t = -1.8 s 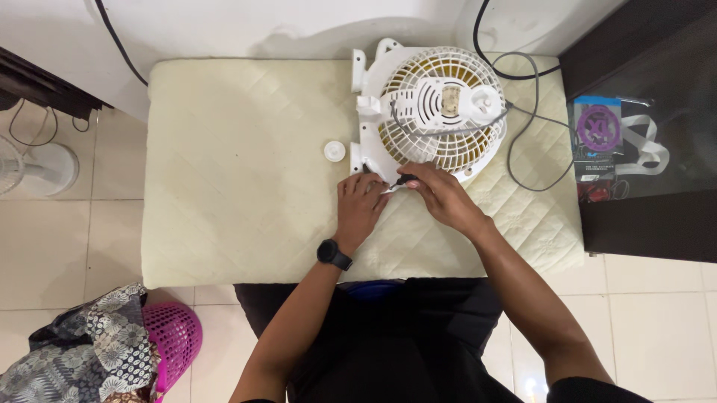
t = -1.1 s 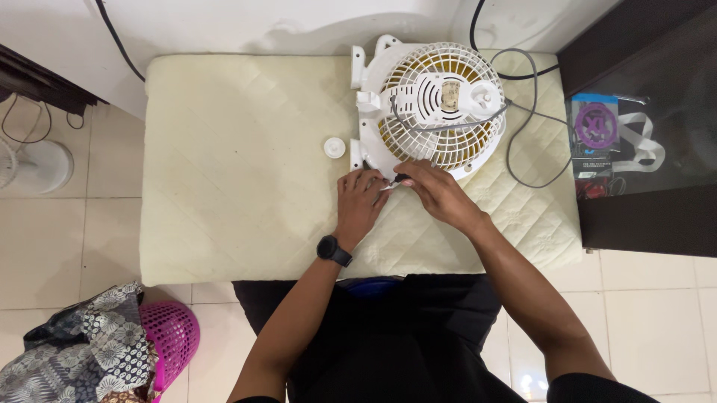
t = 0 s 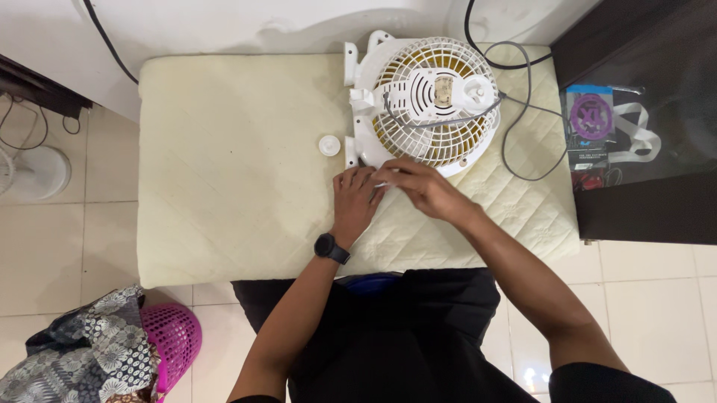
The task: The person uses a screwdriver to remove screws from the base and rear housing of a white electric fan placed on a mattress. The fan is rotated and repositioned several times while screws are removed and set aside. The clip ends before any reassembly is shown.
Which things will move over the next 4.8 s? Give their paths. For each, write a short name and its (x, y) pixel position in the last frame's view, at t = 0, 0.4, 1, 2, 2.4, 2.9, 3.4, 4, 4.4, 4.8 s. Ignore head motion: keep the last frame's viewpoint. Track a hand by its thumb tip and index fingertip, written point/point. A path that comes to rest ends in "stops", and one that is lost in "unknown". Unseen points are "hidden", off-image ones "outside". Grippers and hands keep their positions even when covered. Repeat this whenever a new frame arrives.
white electric fan: (428, 104) (428, 104) (428, 104) (423, 102) (424, 99) (468, 96) (461, 94) (476, 97) (482, 97) (454, 87)
black-handled screwdriver: (391, 178) (386, 175) (381, 166) (393, 165) (407, 164) (423, 188) stops
left hand: (384, 191)/(381, 177) (384, 190)/(382, 174) (383, 188)/(379, 177) (372, 154)/(349, 142) (371, 154)/(355, 143) (391, 149)/(371, 122) (387, 151)/(368, 122) (396, 155)/(376, 124) (391, 150)/(377, 118) (378, 130)/(364, 100)
right hand: (396, 186)/(375, 174) (381, 186)/(365, 175) (392, 179)/(392, 176) (405, 175)/(386, 174) (422, 175)/(403, 171) (441, 208)/(421, 180) (420, 186)/(415, 181) (415, 193)/(411, 179) (415, 184)/(409, 178) (417, 195)/(417, 174)

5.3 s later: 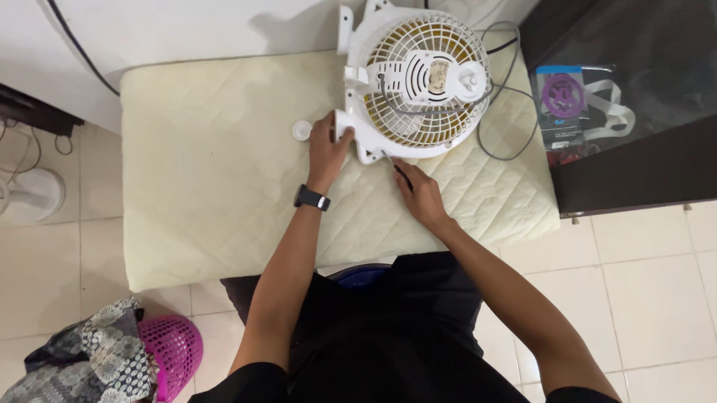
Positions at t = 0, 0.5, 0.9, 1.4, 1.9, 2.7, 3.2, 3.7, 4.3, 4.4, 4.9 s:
white electric fan: (417, 83) (402, 91) stops
black-handled screwdriver: (401, 171) (397, 173) (403, 175) (400, 162) (387, 156) (382, 154) (375, 157) (377, 155) (382, 154) (379, 158) (388, 154)
left hand: (351, 128)/(337, 111) (358, 174)/(356, 170) (369, 162)/(377, 165) stops
right hand: (395, 175)/(395, 158) (393, 178)/(396, 165) (396, 178)/(399, 161) (399, 168)/(394, 158) (399, 163)/(387, 164) (380, 155)/(385, 151) (383, 170)/(386, 163) (382, 166)/(390, 163) (389, 157)/(389, 157) (384, 165)/(387, 164) (382, 160)/(392, 161)

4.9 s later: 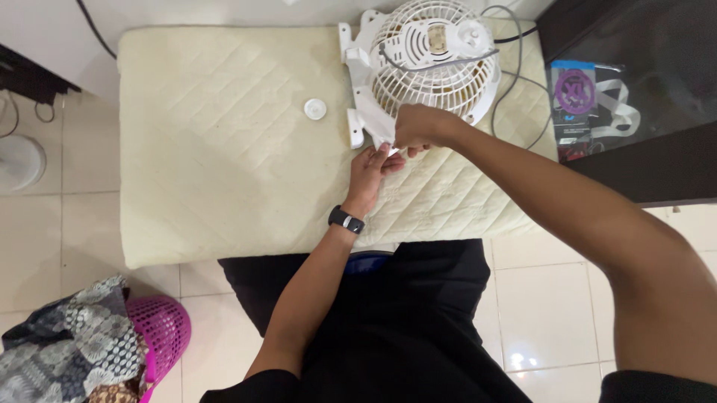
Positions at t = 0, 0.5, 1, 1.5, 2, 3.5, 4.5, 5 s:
white electric fan: (426, 71) (427, 70) (433, 75) (432, 76) (421, 85) stops
black-handled screwdriver: (407, 141) (439, 136) (429, 155) (451, 155) (515, 145) (468, 133) stops
left hand: (384, 146)/(393, 150) (388, 147)/(392, 156) (364, 154)/(366, 157) (374, 141)/(351, 108) (341, 128)/(339, 103) (342, 121)/(330, 102) stops
right hand: (400, 147)/(409, 148) (435, 146)/(431, 133) (425, 164)/(424, 150) (453, 156)/(456, 143) (525, 140)/(535, 130) (475, 136)/(472, 109) (468, 132)/(466, 112) (469, 131)/(470, 111)

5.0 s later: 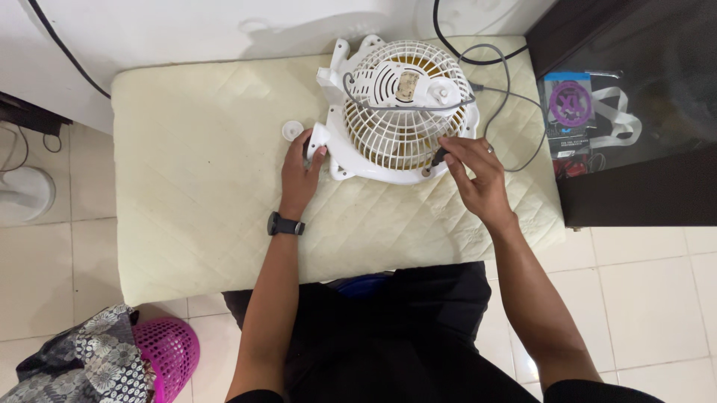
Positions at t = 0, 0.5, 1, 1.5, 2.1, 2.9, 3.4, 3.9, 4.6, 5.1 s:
black-handled screwdriver: (439, 158) (443, 156) (443, 155) (448, 157) (444, 153) (444, 153) (446, 156) (445, 159) (474, 181) (448, 202)
left hand: (323, 149)/(311, 131) (322, 148)/(311, 130) (322, 148)/(311, 130) (322, 148)/(312, 130) (322, 148)/(311, 130) (322, 149)/(311, 131) (323, 149)/(310, 131) (321, 149)/(310, 131) (322, 154)/(309, 124) (350, 187)/(331, 160)
right hand: (444, 160)/(443, 140) (443, 161)/(444, 141) (447, 155)/(449, 138) (437, 167)/(460, 150) (452, 151)/(456, 147) (440, 158)/(451, 143) (442, 160)/(446, 147) (436, 169)/(443, 148) (491, 142)/(490, 137) (454, 161)/(447, 165)

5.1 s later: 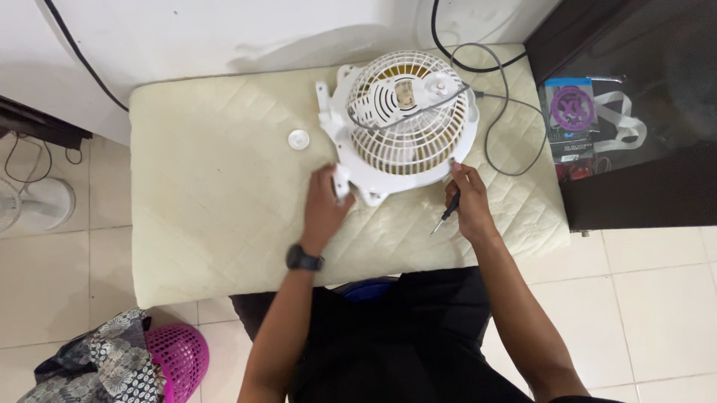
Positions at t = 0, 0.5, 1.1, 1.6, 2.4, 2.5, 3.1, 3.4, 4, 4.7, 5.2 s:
white electric fan: (402, 122) (405, 128) (388, 119) (382, 114) stops
black-handled screwdriver: (450, 207) (449, 200) (458, 164) (473, 156) (442, 196) (425, 201) (387, 179) (385, 179) stops
small round white cap: (298, 139) (298, 139) (298, 139) (298, 139) (298, 139) (309, 151) stops
left hand: (353, 193)/(334, 167) (347, 198)/(337, 175) (348, 199)/(339, 182) (351, 198)/(339, 180) (311, 154)/(303, 134) (311, 155)/(307, 138) stops
right hand: (456, 167)/(449, 171) (457, 160)/(456, 153) (454, 121)/(452, 121) (481, 119)/(468, 131) (448, 204)/(448, 185) (431, 210)/(433, 189) (387, 185)/(384, 170) (387, 186)/(382, 172) (394, 184)/(380, 170) (386, 186)/(388, 170) (393, 183)/(378, 166)

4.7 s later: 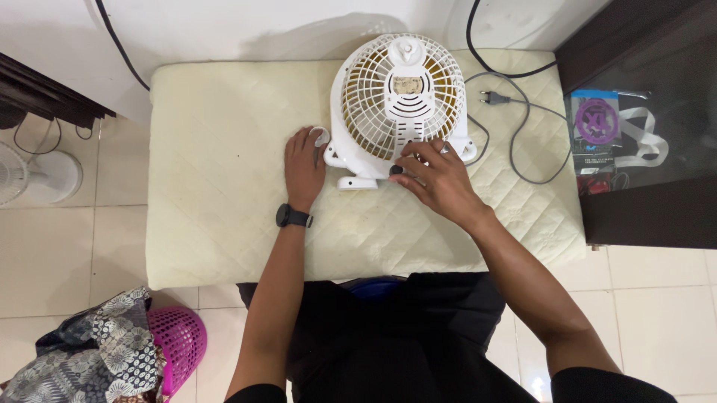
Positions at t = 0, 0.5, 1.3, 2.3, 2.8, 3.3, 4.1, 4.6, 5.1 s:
white electric fan: (400, 107) (400, 107) (400, 107) (402, 108) (399, 101) (376, 104) (368, 110) stops
black-handled screwdriver: (395, 170) (393, 170) (402, 175) (457, 177) (480, 142) (459, 139) (486, 154) (470, 151) (462, 152)
small round white cap: (320, 137) (320, 136) (322, 138) (391, 212) (331, 153) (323, 160) (348, 191) (389, 197) (388, 198)
left hand: (324, 146)/(319, 131) (324, 147)/(319, 131) (324, 148)/(318, 131) (389, 210)/(390, 202) (325, 138)/(332, 139) (321, 137)/(329, 155) (360, 178)/(356, 165) (403, 197)/(405, 171) (402, 194)/(401, 163)
right hand: (396, 180)/(400, 164) (403, 178)/(390, 159) (396, 186)/(403, 166) (441, 157)/(443, 155) (456, 124)/(454, 125) (434, 119)/(432, 117) (496, 146)/(502, 128) (467, 153)/(471, 137) (464, 150)/(465, 135)

